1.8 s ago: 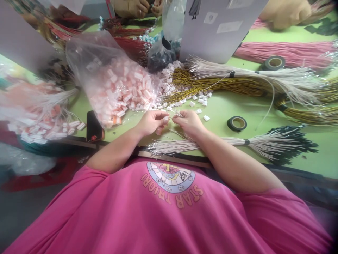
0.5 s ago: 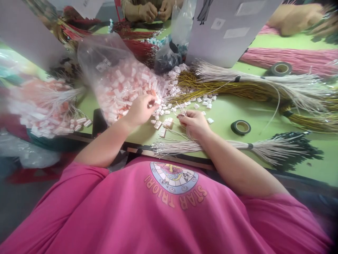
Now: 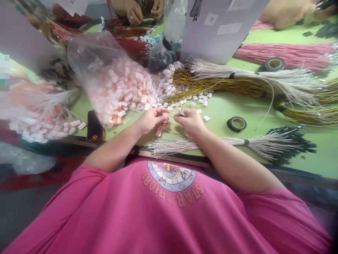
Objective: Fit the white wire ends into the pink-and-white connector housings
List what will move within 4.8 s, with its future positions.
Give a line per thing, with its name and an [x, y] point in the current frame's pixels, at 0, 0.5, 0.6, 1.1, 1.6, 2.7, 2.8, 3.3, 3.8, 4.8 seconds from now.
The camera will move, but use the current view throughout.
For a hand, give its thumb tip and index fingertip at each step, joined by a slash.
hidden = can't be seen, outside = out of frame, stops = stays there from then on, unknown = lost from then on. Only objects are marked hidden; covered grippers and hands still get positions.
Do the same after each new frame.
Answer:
left hand: [170, 117]/[169, 114] [170, 120]/[172, 116] [171, 121]/[174, 118] [171, 123]/[175, 120] [147, 100]/[146, 99] [171, 121]/[172, 116] [171, 121]/[172, 115] [171, 123]/[173, 117] [172, 123]/[174, 117] [167, 121]/[168, 117]

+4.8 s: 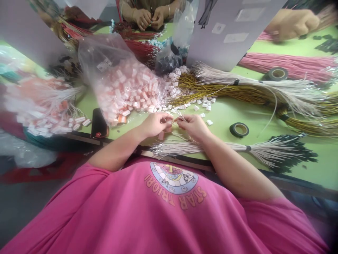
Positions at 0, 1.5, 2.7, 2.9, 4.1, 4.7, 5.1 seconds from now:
left hand: [171, 123]/[172, 119] [175, 122]/[174, 116] [148, 107]/[145, 104] [145, 106]/[147, 103] [175, 121]/[177, 117] [154, 107]/[152, 104] [153, 109]/[155, 103]

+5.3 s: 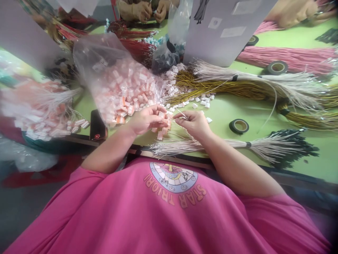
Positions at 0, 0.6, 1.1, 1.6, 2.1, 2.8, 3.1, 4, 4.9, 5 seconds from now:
pink-and-white connector housing: [162, 115] [173, 123] [171, 120] [169, 120] [171, 122] hidden hidden hidden hidden hidden
left hand: [164, 120]/[165, 113] [174, 123]/[174, 123] [173, 123]/[175, 117] [173, 122]/[174, 118] [174, 124]/[176, 119] [163, 116]/[165, 112] [148, 106]/[152, 107] [177, 124]/[176, 118] [174, 127]/[178, 122] [174, 126]/[178, 121]
right hand: [177, 119]/[174, 120] [175, 122]/[174, 125] [177, 120]/[180, 123] [177, 121]/[183, 126] [174, 123]/[176, 129] [176, 119]/[176, 120] [180, 119]/[181, 118] [178, 122]/[178, 123] [175, 123]/[178, 126] [175, 123]/[178, 126]

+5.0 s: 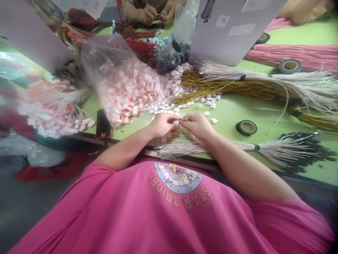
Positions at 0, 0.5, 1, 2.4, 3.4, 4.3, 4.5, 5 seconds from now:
pink-and-white connector housing: hidden hidden hidden [159, 113] [173, 118] [172, 118] hidden hidden
left hand: [179, 126]/[183, 121] [142, 109]/[142, 105] [152, 113]/[153, 111] [159, 117]/[161, 110] [176, 121]/[176, 116] [164, 120]/[168, 114] [142, 111]/[139, 109] [161, 121]/[163, 115]
right hand: [180, 123]/[183, 127] [183, 119]/[182, 118] [181, 119]/[185, 124] [181, 119]/[181, 121] [182, 119]/[183, 124] [181, 120]/[181, 124] [183, 118]/[183, 118] [183, 120]/[182, 120]

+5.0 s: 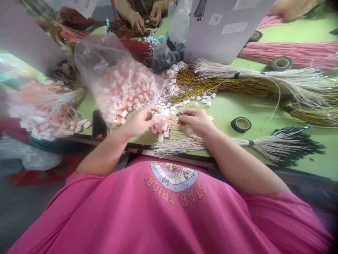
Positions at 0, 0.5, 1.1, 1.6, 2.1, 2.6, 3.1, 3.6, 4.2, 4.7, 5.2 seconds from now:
pink-and-white connector housing: [157, 115] [172, 118] [173, 119] [173, 119] [172, 120] hidden hidden hidden hidden hidden hidden
pink-and-white connector housing: hidden hidden hidden hidden hidden hidden [164, 120] [168, 120] [171, 123] hidden hidden
left hand: [157, 121]/[159, 114] [175, 121]/[176, 116] [175, 123]/[177, 115] [174, 122]/[176, 117] [170, 123]/[172, 120] [143, 101]/[143, 100] [165, 125]/[169, 117] [174, 125]/[172, 120] [176, 128]/[176, 122] [139, 105]/[136, 103] [157, 117]/[161, 113]
right hand: [179, 118]/[177, 119] [179, 118]/[180, 123] [177, 118]/[179, 123] [176, 120]/[181, 125] [176, 120]/[178, 124] [179, 118]/[178, 119] [179, 122]/[175, 123] [179, 121]/[176, 123] [176, 122]/[175, 126] [180, 117]/[178, 113] [180, 120]/[179, 122]

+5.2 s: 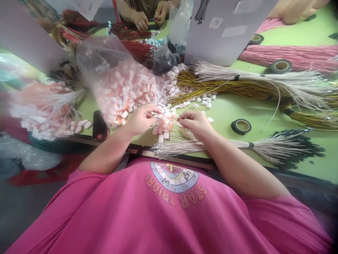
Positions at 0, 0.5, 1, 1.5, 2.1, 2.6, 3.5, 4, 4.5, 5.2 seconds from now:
pink-and-white connector housing: [158, 115] [172, 119] [171, 118] [173, 121] hidden hidden hidden hidden hidden hidden
pink-and-white connector housing: hidden hidden hidden hidden hidden [146, 105] [170, 119] [172, 122] hidden hidden
left hand: [157, 118]/[161, 115] [175, 123]/[176, 116] [174, 121]/[175, 116] [174, 123]/[177, 117] [142, 104]/[147, 101] [148, 110]/[150, 104] [173, 124]/[175, 117] [177, 125]/[179, 118] [144, 104]/[144, 98] [166, 123]/[169, 117]
right hand: [180, 122]/[179, 123] [177, 123]/[179, 125] [179, 119]/[180, 124] [177, 121]/[179, 126] [181, 117]/[178, 114] [181, 120]/[181, 122] [180, 122]/[180, 128] [178, 123]/[180, 127] [179, 116]/[176, 119] [177, 122]/[177, 128]

